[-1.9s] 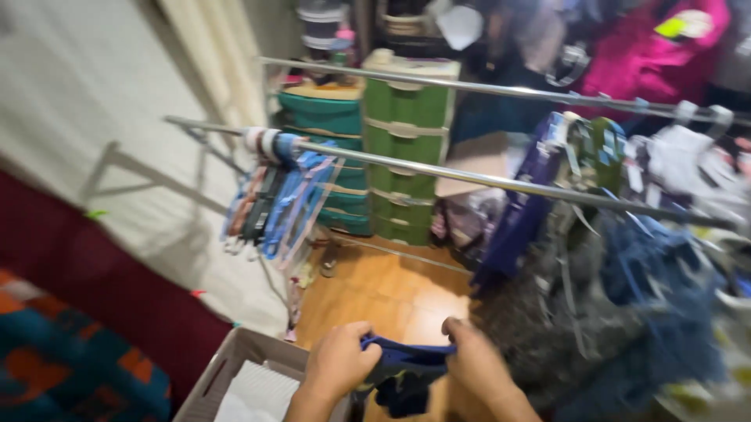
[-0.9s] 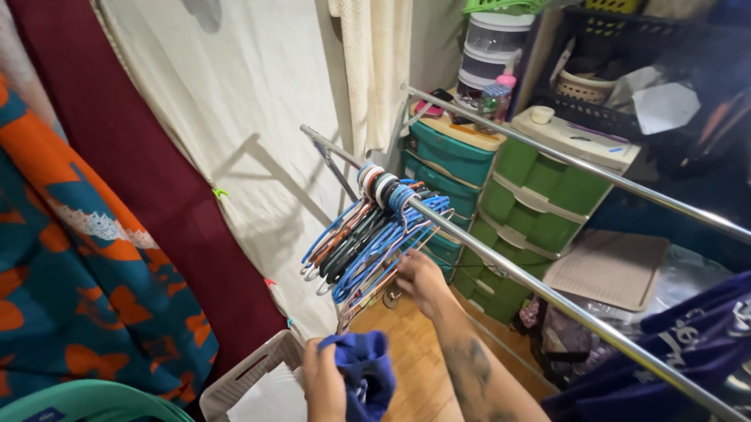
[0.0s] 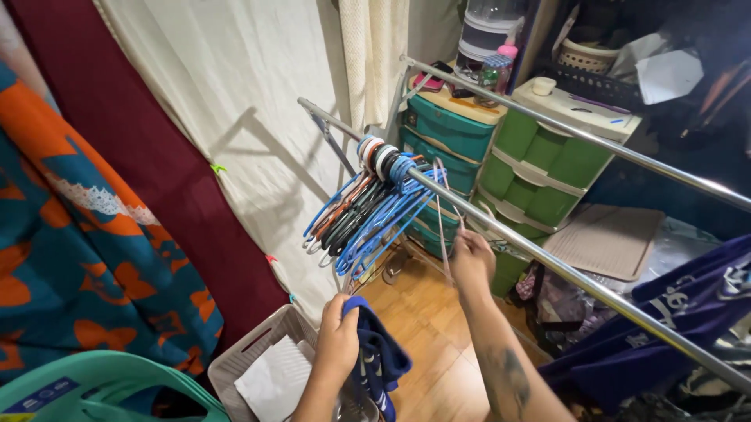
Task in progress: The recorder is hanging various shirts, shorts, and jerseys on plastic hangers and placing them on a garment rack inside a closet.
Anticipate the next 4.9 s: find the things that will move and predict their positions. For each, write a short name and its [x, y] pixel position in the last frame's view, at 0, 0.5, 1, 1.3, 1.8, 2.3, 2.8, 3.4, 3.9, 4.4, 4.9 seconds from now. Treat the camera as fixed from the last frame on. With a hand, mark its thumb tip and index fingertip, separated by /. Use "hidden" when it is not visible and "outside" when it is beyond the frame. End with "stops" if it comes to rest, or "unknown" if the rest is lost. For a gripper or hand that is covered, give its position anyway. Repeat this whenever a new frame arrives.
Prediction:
navy T-shirt with cream lettering: [378, 354] [389, 364] [392, 365] [405, 361] [441, 386] [465, 381] [477, 405] outside outside outside outside
thin pale pink hanger: [447, 229] [496, 290] [463, 312] [429, 338] [456, 350] [511, 338] [562, 352] outside outside stops
left hand: [353, 306]/[353, 304] [384, 298]/[372, 309] [396, 307]/[395, 313] [384, 298]/[390, 304] [421, 342]/[409, 326] [437, 342]/[435, 329] [482, 316]/[480, 308] [518, 387]/[523, 352] outside outside unknown
right hand: [459, 238]/[458, 234] [521, 319]/[508, 346] [481, 320]/[483, 343] [467, 343]/[466, 360] [465, 332]/[468, 342] [510, 311]/[516, 341] outside outside outside outside unknown

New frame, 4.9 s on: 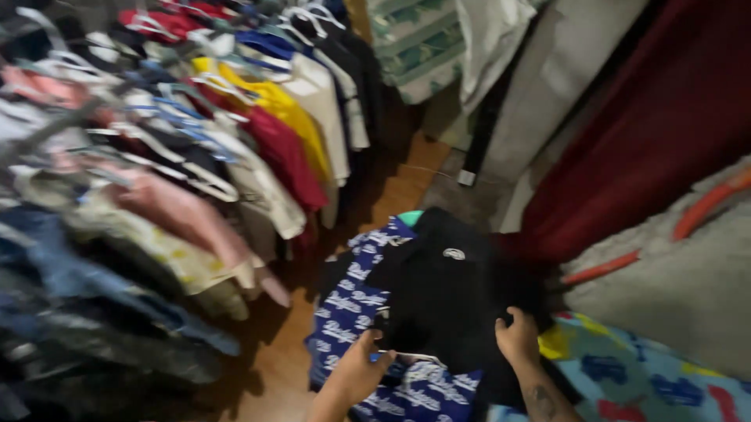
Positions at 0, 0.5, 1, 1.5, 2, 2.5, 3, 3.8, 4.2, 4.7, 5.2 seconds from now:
black graphic T-shirt: [446, 305] [462, 292] [400, 301] [277, 421] outside outside outside outside outside outside outside
left hand: [392, 353]/[378, 334] [437, 325]/[420, 309] [401, 301]/[400, 305] [221, 421]/outside outside outside outside outside unknown
right hand: [497, 317]/[508, 307] [501, 275]/[511, 266] [402, 357]/[409, 352] [240, 372]/[213, 372] outside outside unknown

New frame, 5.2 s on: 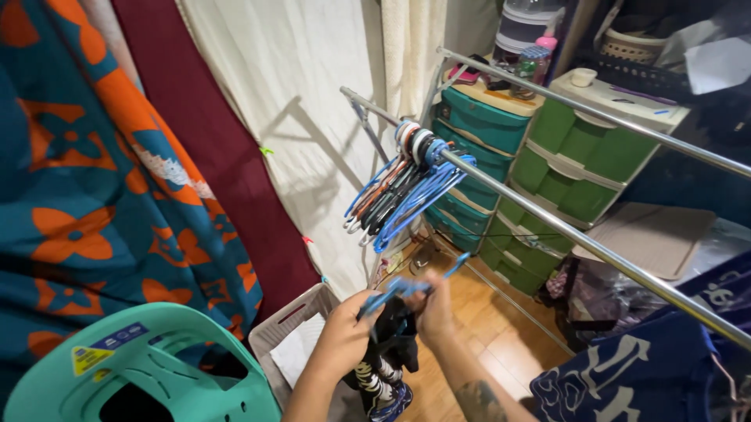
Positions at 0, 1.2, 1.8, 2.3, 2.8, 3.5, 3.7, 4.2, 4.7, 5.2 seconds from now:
black graphic T-shirt: [387, 358] [407, 340] [398, 335] [408, 324] [444, 327] [483, 367] [470, 368] [470, 392] [545, 366] [652, 291]
teal-blue plastic hanger: [405, 288] [412, 292] [404, 255] [427, 264] [469, 273] [508, 317] [495, 306] [538, 335] [593, 304] [736, 232]
left hand: [380, 305]/[384, 301] [388, 292]/[383, 288] [370, 288]/[366, 279] [375, 297]/[374, 288] [406, 300]/[409, 285] [440, 337]/[441, 325] [434, 323]/[435, 311] [473, 306]/[481, 296] [529, 316]/[536, 286] [571, 306]/[576, 285]
right hand: [438, 271]/[431, 293] [419, 276]/[427, 283] [426, 315]/[451, 294] [472, 273]/[481, 270] [524, 282]/[521, 275] [563, 323]/[572, 315] [569, 357]/[568, 349] outside outside [665, 341]/[674, 343]

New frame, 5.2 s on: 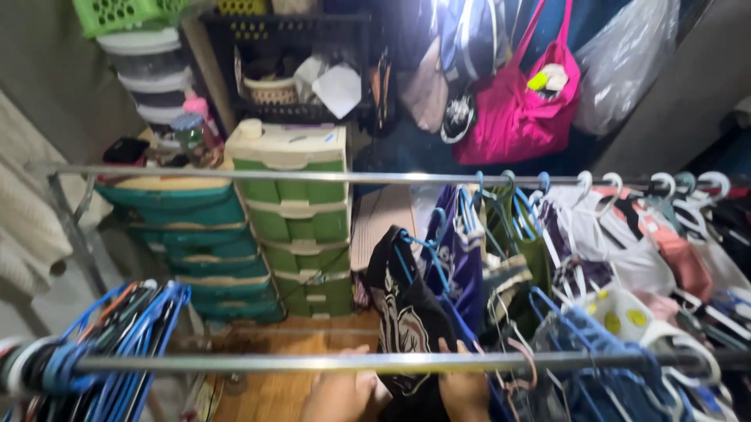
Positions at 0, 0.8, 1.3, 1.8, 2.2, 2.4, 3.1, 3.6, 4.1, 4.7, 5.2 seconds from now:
black graphic T-shirt: [411, 322] [411, 289] stops
teal-blue plastic hanger: [422, 252] [436, 217] [436, 218] hidden hidden hidden hidden hidden hidden hidden hidden
left hand: [371, 378]/[363, 347] [359, 390]/[353, 367] outside outside outside outside outside outside outside outside outside
right hand: [442, 348]/[448, 340] [432, 306]/[444, 313] [429, 407]/[455, 388] outside outside outside outside outside outside outside outside

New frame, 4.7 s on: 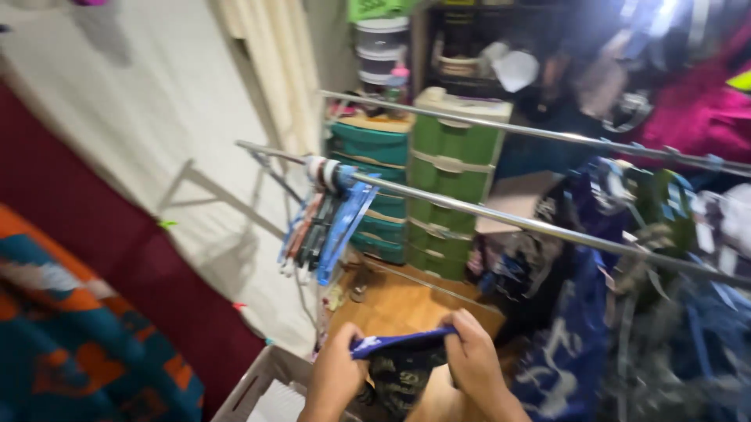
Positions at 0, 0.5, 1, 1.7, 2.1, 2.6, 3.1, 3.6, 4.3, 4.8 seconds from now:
blue Dodgers-print shirt: [401, 369] [343, 326] [340, 329] [355, 337] [364, 342] [361, 339] [407, 327] [427, 314] [463, 324] [510, 336]
slate-blue plastic hanger: hidden [345, 210] [345, 213] [416, 258] [382, 258] [367, 295] [390, 282] [423, 259] [468, 259] [544, 279]
left hand: [370, 358]/[362, 347] [279, 320]/[277, 321] [311, 315]/[309, 305] [325, 300]/[323, 289] [329, 299]/[329, 281] [313, 300]/[309, 284] [352, 300]/[342, 300] [385, 290]/[379, 272] [441, 252]/[453, 232] [505, 271]/[521, 243]
right hand: [451, 334]/[445, 329] [366, 285]/[360, 284] [335, 214]/[339, 221] [438, 261]/[427, 279] [394, 266]/[385, 288] [398, 283]/[385, 294] [391, 275]/[392, 274] [431, 252]/[432, 252] [544, 359]/[544, 342] [543, 348]/[558, 354]

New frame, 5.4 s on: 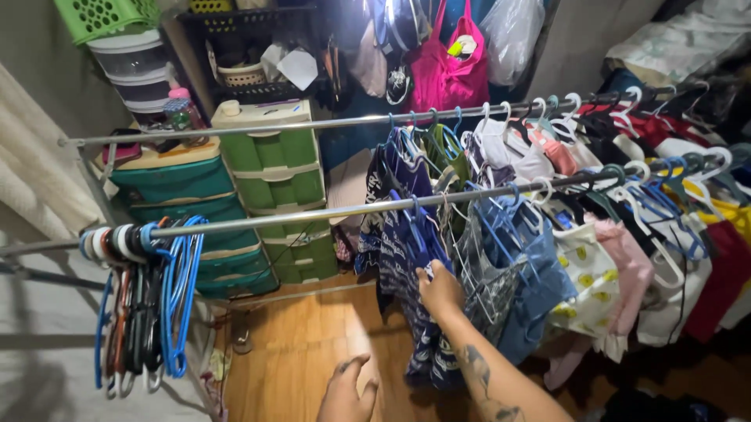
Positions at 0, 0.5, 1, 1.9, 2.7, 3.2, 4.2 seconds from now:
blue striped shirt: hidden outside outside outside outside [332, 388] outside
bright blue plastic hanger: [184, 287] [184, 287] [184, 287] [184, 287] [184, 287] [184, 287] [197, 276]
left hand: [373, 379]/[364, 351] [459, 397]/[443, 373] outside outside [436, 410]/[433, 406] outside [205, 394]/[202, 397]
right hand: [418, 269]/[431, 272] [507, 310]/[518, 307] outside outside [535, 412]/[519, 405] [345, 304]/[334, 307] [186, 262]/[191, 263]

